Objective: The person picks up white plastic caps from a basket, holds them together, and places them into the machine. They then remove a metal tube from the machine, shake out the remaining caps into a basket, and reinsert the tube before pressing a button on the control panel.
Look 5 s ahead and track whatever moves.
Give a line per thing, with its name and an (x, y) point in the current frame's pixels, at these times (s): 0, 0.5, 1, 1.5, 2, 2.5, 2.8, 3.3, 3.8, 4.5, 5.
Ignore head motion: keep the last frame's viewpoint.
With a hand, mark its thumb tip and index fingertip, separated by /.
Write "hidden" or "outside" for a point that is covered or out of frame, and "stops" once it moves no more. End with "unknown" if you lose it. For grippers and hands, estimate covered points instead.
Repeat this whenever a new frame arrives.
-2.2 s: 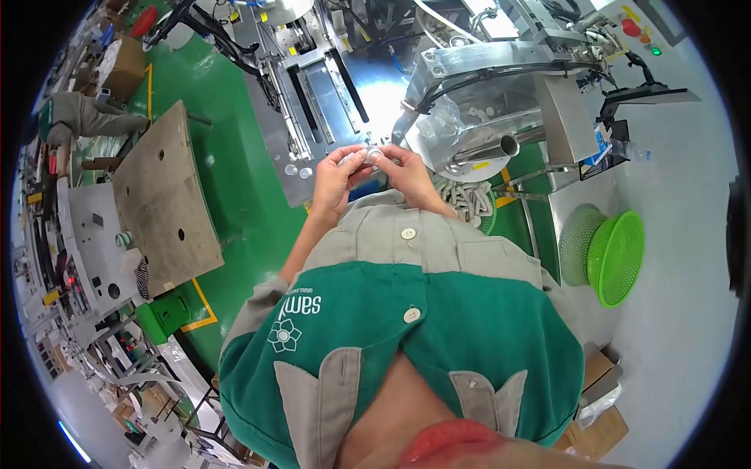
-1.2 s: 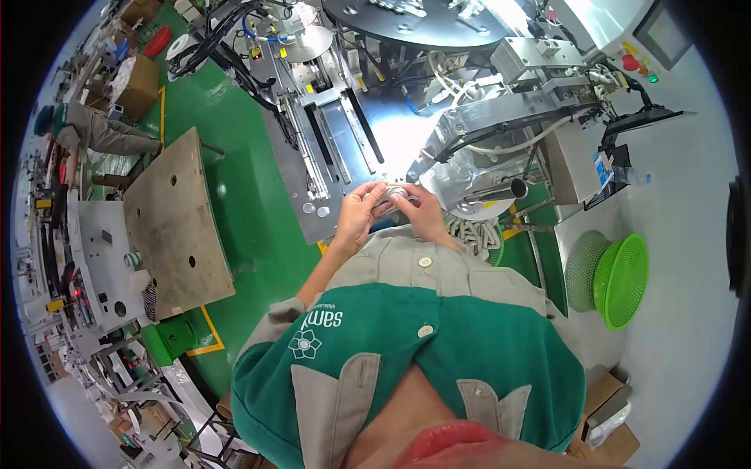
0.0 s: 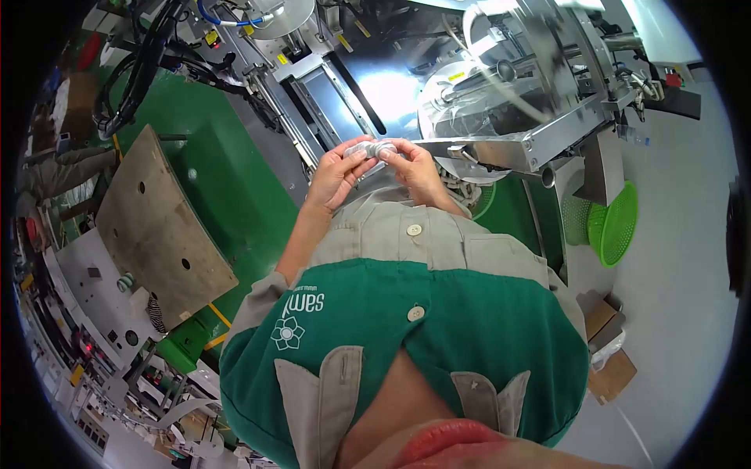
white plastic cap: (361, 150) (367, 165) (393, 218) (428, 244) (453, 245) (432, 234) (425, 208) (396, 194) hidden hidden hidden
white plastic cap: (385, 150) (399, 167) (453, 201) (459, 214) (452, 233) (430, 220) (426, 200) hidden hidden hidden hidden
left hand: (359, 150)/(367, 139) (372, 162)/(366, 150) (388, 212)/(384, 204) (418, 240)/(418, 228) (439, 236)/(443, 223) (410, 216)/(431, 208) (406, 185)/(428, 175) (399, 184)/(394, 168) (379, 190)/(383, 178) (369, 212)/(367, 200) (322, 234)/(317, 228)
right hand: (385, 154)/(381, 146) (398, 170)/(392, 161) (454, 206)/(450, 200) (458, 219)/(452, 213) (452, 238)/(448, 224) (427, 228)/(425, 215) (418, 215)/(421, 195) (400, 193)/(407, 184) (398, 214)/(399, 189) (675, 96)/(690, 93) (676, 98)/(690, 93)

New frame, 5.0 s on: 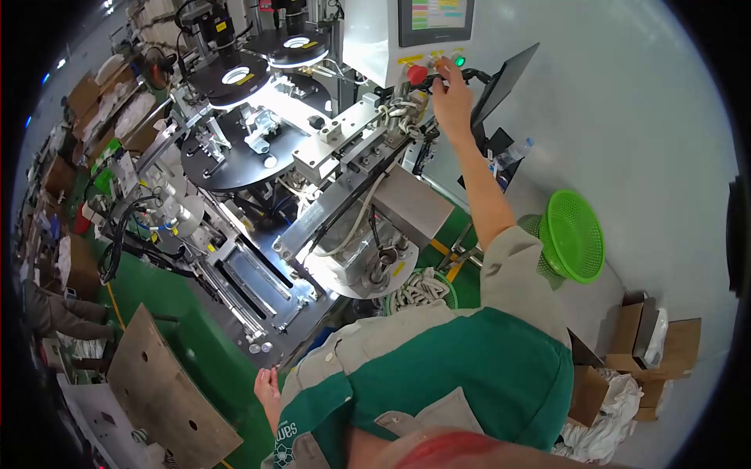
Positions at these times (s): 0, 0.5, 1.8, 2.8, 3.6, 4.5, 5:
white plastic cap: hidden hidden (299, 335) (277, 336) (261, 339) hidden hidden
left hand: (267, 375)/(264, 371) (266, 366)/(258, 363) (270, 357)/(256, 354) (277, 338)/(277, 335) (257, 343)/(257, 338) (268, 344)/(266, 340) (362, 310)/(358, 297)
right hand: (436, 82)/(444, 60) (462, 37)/(460, 16) (273, 313)/(264, 328) (268, 317)/(262, 320) (270, 337)/(268, 330) (374, 276)/(385, 262) (376, 278)/(383, 265)

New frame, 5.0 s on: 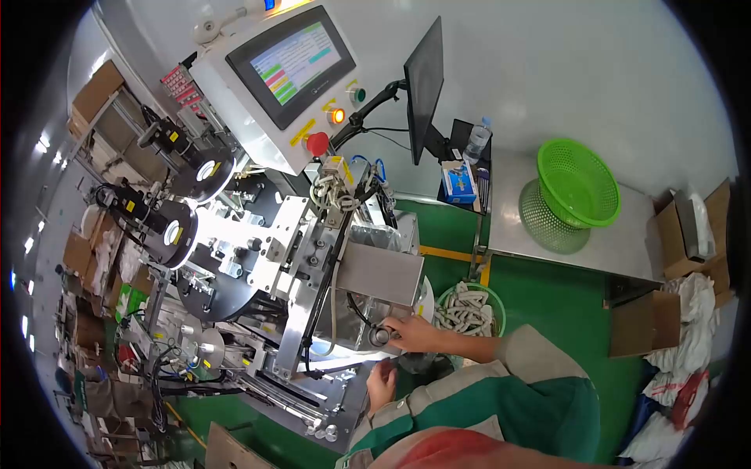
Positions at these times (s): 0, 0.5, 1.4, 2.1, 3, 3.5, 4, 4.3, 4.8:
flanged steel tube: (383, 335) (454, 342) (588, 245) (598, 232) (598, 227) (580, 234) (569, 247) (469, 353) (387, 341)
left hand: (395, 372)/(387, 362) (444, 363)/(439, 351) (581, 258)/(577, 254) (597, 238)/(593, 239) (600, 230)/(592, 229) (578, 240)/(572, 234) (565, 258)/(560, 243) (488, 334)/(475, 331) (407, 334)/(393, 339)
right hand: (389, 345)/(390, 330) (463, 362)/(465, 353) (615, 221)/(610, 221) (610, 221)/(607, 219) (608, 235)/(610, 231) (592, 245)/(591, 243) (568, 245)/(566, 245) (524, 277)/(520, 276) (482, 309)/(475, 307)

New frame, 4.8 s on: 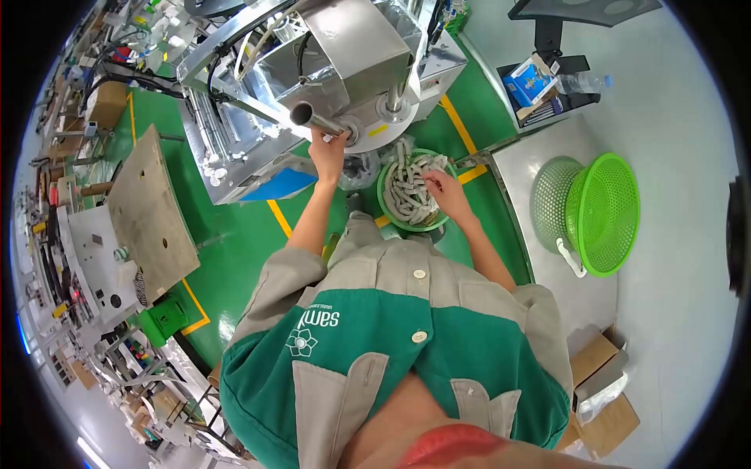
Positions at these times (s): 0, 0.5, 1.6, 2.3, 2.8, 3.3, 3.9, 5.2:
flanged steel tube: (322, 122) (336, 116) (336, 116) (349, 118) (331, 123) (330, 114) (347, 114) (343, 112)
flanged steel tube: (395, 93) (395, 93) hidden hidden hidden hidden hidden (554, 230)
left hand: (345, 133)/(329, 126) (353, 130)/(342, 129) (291, 168)/(289, 161) (344, 141)/(332, 117) (329, 131)/(326, 116) (289, 172)/(291, 166) (307, 165)/(310, 159) (417, 197)/(425, 189)
right hand: (429, 185)/(426, 177) (431, 180)/(428, 172) (329, 131)/(330, 115) (318, 122)/(325, 112) (296, 130)/(301, 129) (317, 119)/(325, 114) (352, 126)/(371, 115) (543, 222)/(559, 223)

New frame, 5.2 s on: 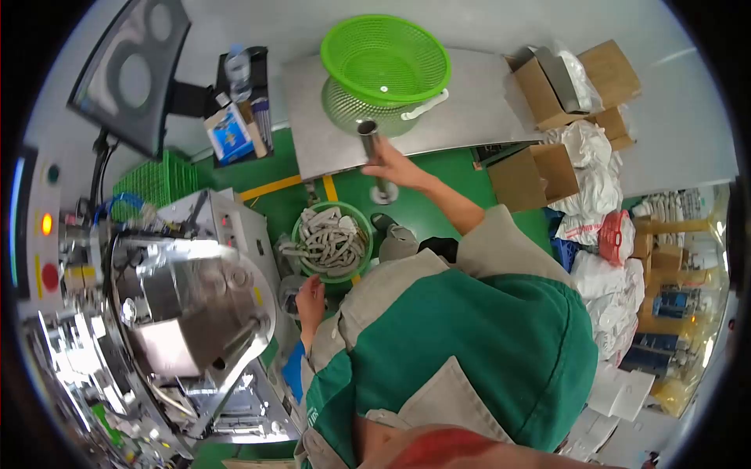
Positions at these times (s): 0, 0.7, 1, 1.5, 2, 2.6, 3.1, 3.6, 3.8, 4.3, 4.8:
flanged steel tube: (375, 159) (471, 112) (472, 102) (483, 90) (507, 72) (524, 35) (347, 133) (229, 289) (223, 282) (225, 288) (226, 293)
left hand: (321, 286)/(317, 276) (427, 133)/(425, 124) (431, 126)/(429, 114) (432, 127)/(430, 115) (429, 131)/(427, 123) (387, 224)/(378, 224) (414, 310)/(410, 310) (404, 339)/(401, 339) (393, 366)/(390, 365) (387, 360)/(383, 359) (402, 351)/(399, 351)
right hand: (364, 171)/(370, 151) (468, 114)/(458, 108) (468, 106)/(456, 101) (477, 95)/(467, 91) (500, 76)/(491, 70) (519, 44)/(515, 33) (359, 143)/(340, 134) (236, 294)/(222, 288) (225, 289)/(220, 278) (220, 291)/(210, 284) (222, 300)/(213, 287)

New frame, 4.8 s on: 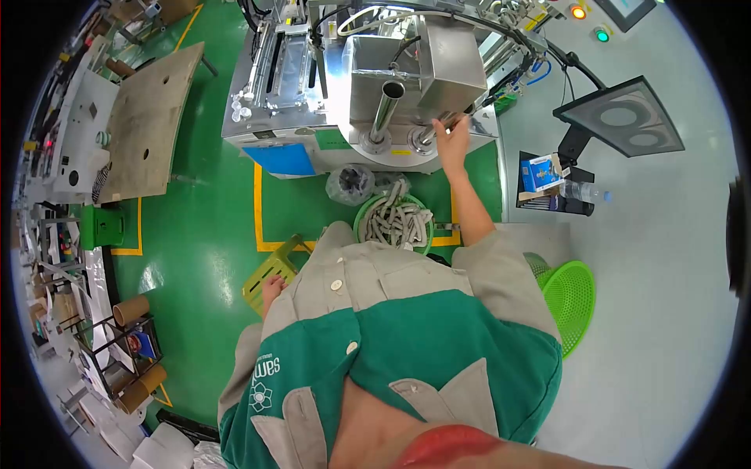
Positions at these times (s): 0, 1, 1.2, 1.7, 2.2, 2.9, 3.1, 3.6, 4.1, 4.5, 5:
left hand: (282, 277)/(281, 274) (233, 159)/(232, 157) (221, 110)/(218, 108) (236, 112)/(229, 111) (227, 118)/(223, 120) (223, 120)/(219, 120) (230, 114)/(227, 115) (207, 125)/(209, 128) (224, 108)/(227, 116) stops
right hand: (434, 121)/(449, 118) (430, 100)/(436, 98) (440, 110)/(449, 110) (457, 122)/(469, 124) (452, 153)/(468, 150) (508, 134)/(516, 131) (528, 107)/(539, 108) (601, 41)/(616, 46) (595, 26)/(608, 41) (588, 15)/(599, 31) outside/(582, 10)

